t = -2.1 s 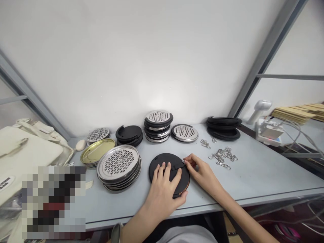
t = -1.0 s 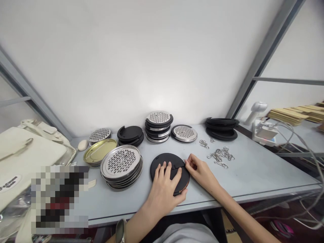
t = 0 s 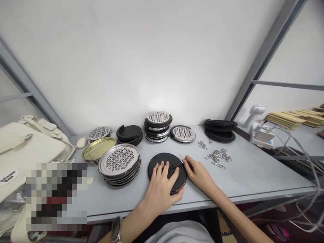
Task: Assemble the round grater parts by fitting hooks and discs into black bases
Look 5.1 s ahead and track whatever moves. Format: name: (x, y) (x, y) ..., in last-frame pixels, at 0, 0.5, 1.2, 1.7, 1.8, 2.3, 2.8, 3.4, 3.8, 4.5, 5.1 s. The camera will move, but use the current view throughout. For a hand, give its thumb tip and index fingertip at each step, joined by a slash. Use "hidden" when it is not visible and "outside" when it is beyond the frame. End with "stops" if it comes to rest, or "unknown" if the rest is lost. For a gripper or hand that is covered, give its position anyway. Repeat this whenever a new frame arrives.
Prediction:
left hand: (181, 189)/(180, 168) (182, 189)/(180, 168) (180, 188)/(174, 172) (179, 188)/(173, 177) (179, 189)/(173, 177) (179, 189)/(174, 180) (179, 189)/(174, 179) (179, 189)/(175, 179) (179, 188)/(175, 179) (179, 189)/(177, 181) (180, 189)/(176, 181)

